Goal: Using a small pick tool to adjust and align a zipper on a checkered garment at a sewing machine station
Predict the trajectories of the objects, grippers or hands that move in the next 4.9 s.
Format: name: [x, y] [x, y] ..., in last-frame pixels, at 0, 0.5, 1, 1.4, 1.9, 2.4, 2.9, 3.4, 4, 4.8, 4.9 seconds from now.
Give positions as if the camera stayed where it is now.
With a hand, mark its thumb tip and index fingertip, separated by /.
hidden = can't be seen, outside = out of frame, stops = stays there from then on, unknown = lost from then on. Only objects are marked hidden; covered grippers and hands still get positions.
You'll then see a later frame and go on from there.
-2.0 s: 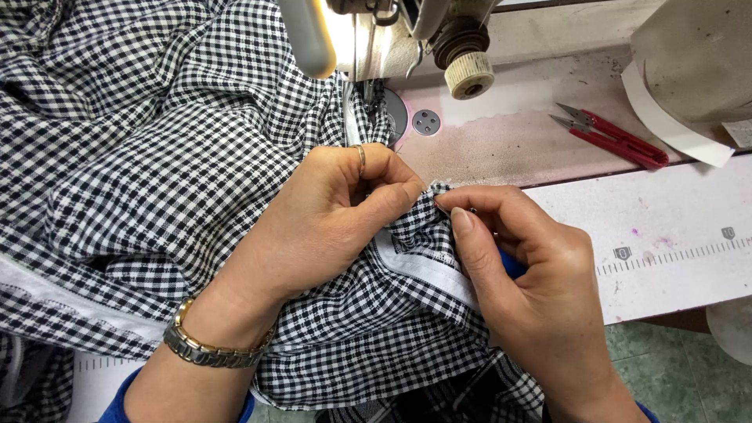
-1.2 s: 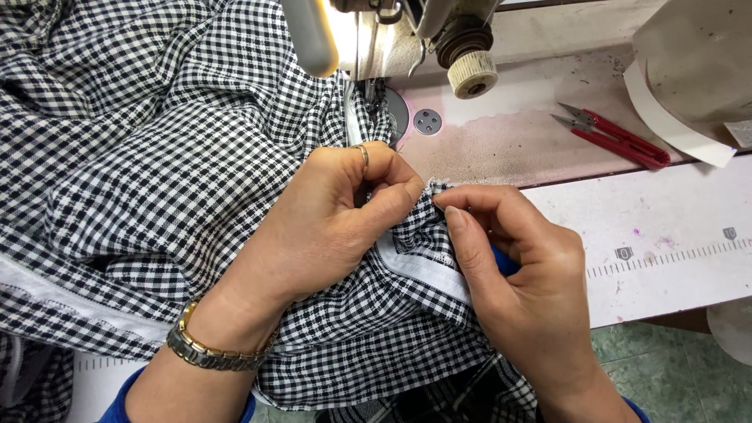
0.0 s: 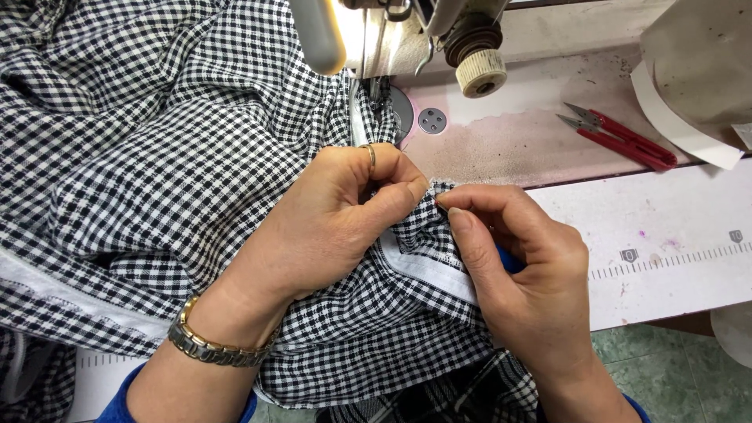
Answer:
black-and-white checkered garment: [227, 188] [230, 186] [231, 185] [229, 186] [227, 191] [225, 196] [221, 195] stops
blue-handled pick tool: [504, 255] [500, 251] [512, 251] [517, 224] [512, 211] [485, 211] [553, 164] [539, 162] [558, 121] [583, 117] [588, 116]
left hand: [428, 181]/[416, 215] [429, 190]/[423, 217] [439, 203]/[439, 211] [442, 201]/[437, 208] [441, 203]/[436, 207] [441, 213]/[441, 217] [432, 206]/[426, 212] [433, 211]/[443, 192] [430, 209]/[423, 168] [442, 214]/[435, 183] [443, 215]/[437, 190]
right hand: [456, 217]/[445, 203] [453, 212]/[451, 210] [462, 209]/[469, 195] [466, 212]/[478, 190] [458, 196]/[474, 199] [462, 203]/[471, 199] [524, 170]/[531, 158] [483, 154]/[466, 166] [501, 111]/[500, 130] [538, 104]/[530, 127] [548, 113]/[549, 129]

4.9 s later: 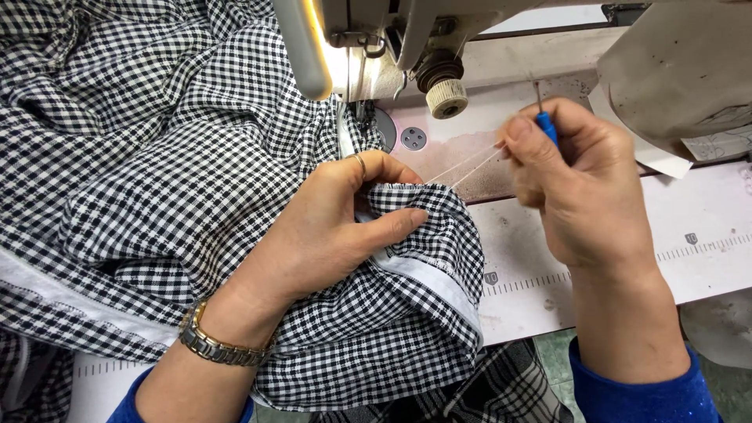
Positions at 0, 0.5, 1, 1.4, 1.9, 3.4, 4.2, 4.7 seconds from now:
black-and-white checkered garment: [216, 203] [220, 201] [222, 200] [223, 199] [222, 198] [200, 200] [211, 196] [212, 196]
blue-handled pick tool: [546, 128] [525, 135] [513, 159] [512, 158] [553, 105] [505, 200] [497, 249] [486, 246]
left hand: [424, 217]/[418, 196] [419, 220]/[428, 206] [424, 209]/[447, 194] [426, 211]/[422, 180] [422, 223]/[412, 221] [387, 194]/[386, 209] [394, 188]/[412, 190] [395, 189]/[412, 188]
right hand: [513, 125]/[515, 140] [483, 138]/[488, 157] [475, 164]/[459, 160] [453, 168]/[455, 176] [515, 108]/[505, 124] [447, 204]/[445, 213] [452, 216]/[429, 203] [441, 215]/[427, 200]

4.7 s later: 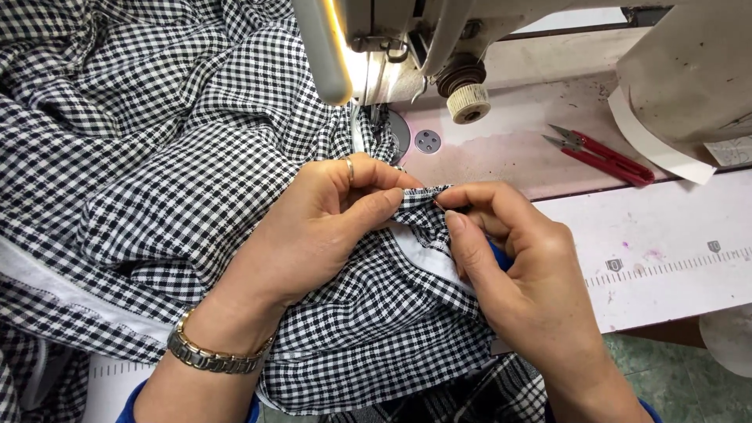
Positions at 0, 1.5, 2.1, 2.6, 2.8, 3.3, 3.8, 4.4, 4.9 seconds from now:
blue-handled pick tool: [496, 253] [484, 223] [469, 207] [496, 213] [483, 212] [496, 258] [491, 257] stops
left hand: [406, 195]/[423, 195] [412, 192]/[419, 205] [414, 202]/[424, 207] [412, 200]/[421, 203] [415, 199]/[422, 207] [413, 197]/[420, 210] stops
right hand: [451, 221]/[438, 206] [446, 207]/[448, 201] [436, 198]/[444, 201] [453, 202]/[462, 205] [443, 197]/[445, 204] [447, 227]/[440, 215] [442, 226]/[436, 213] stops

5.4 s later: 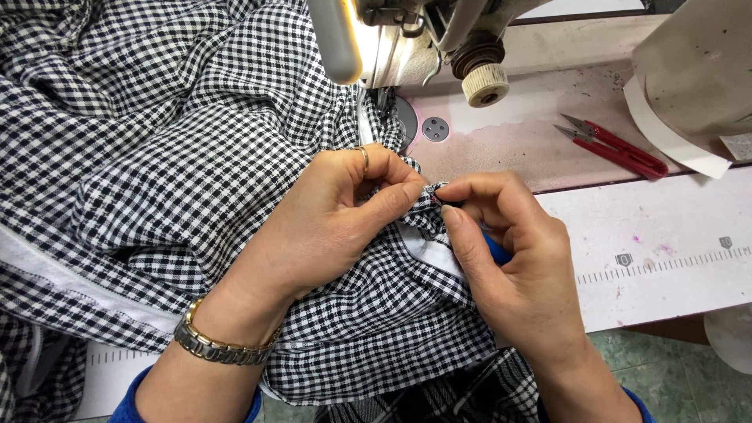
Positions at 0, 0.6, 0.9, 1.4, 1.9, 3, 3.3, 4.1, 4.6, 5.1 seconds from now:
blue-handled pick tool: [493, 247] [492, 246] [491, 245] [505, 216] [470, 204] [524, 200] [516, 211] [493, 242] stops
right hand: [446, 215]/[444, 200] [444, 216]/[440, 199] [441, 214]/[441, 198] [467, 194]/[474, 186] [437, 195]/[449, 197] [478, 182]/[480, 190] [504, 200]/[488, 180] [443, 206]/[440, 202] [441, 205]/[442, 202] [436, 204]/[440, 199]

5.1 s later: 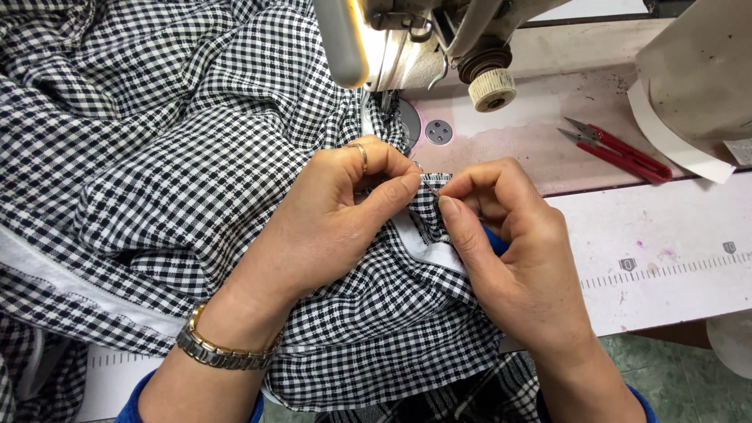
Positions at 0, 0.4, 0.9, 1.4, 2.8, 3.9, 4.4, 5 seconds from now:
blue-handled pick tool: [495, 241] [494, 243] [489, 242] [475, 237] hidden [503, 256] stops
left hand: [417, 178]/[423, 196] [417, 176]/[420, 201] [415, 176]/[418, 201] [414, 181]/[416, 202] [428, 190]/[426, 206] [427, 196]/[430, 203] stops
right hand: [443, 204]/[447, 200] [443, 207]/[446, 200] [440, 207]/[442, 176] [427, 202]/[421, 178] [492, 203]/[481, 173] [456, 215]/[452, 200] stops

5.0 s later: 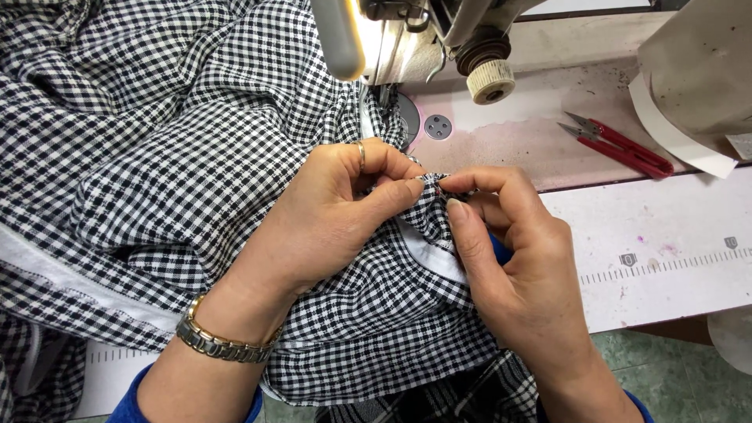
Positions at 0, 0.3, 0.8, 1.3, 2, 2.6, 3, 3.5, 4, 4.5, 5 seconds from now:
blue-handled pick tool: [498, 247] [496, 246] [493, 245] [486, 220] [477, 185] [477, 209] [569, 182] [554, 208] [505, 171] [490, 188] [589, 169]
left hand: [420, 186]/[426, 192] [422, 186]/[425, 193] [426, 196]/[427, 198] [432, 195]/[426, 203] [426, 204]/[436, 194] [435, 207]/[431, 200] [445, 215]/[433, 205] [438, 210]/[426, 197] [428, 206]/[429, 205] [444, 219]/[424, 213] [432, 209]/[422, 193]
right hand: [453, 210]/[446, 190] [452, 205]/[445, 192] [449, 202]/[447, 193] [443, 191]/[430, 176] [411, 187]/[404, 176] [435, 192]/[440, 192] [529, 174]/[541, 178] [488, 220]/[502, 227] [469, 169]/[478, 183] [449, 183]/[463, 198] [530, 159]/[537, 170]

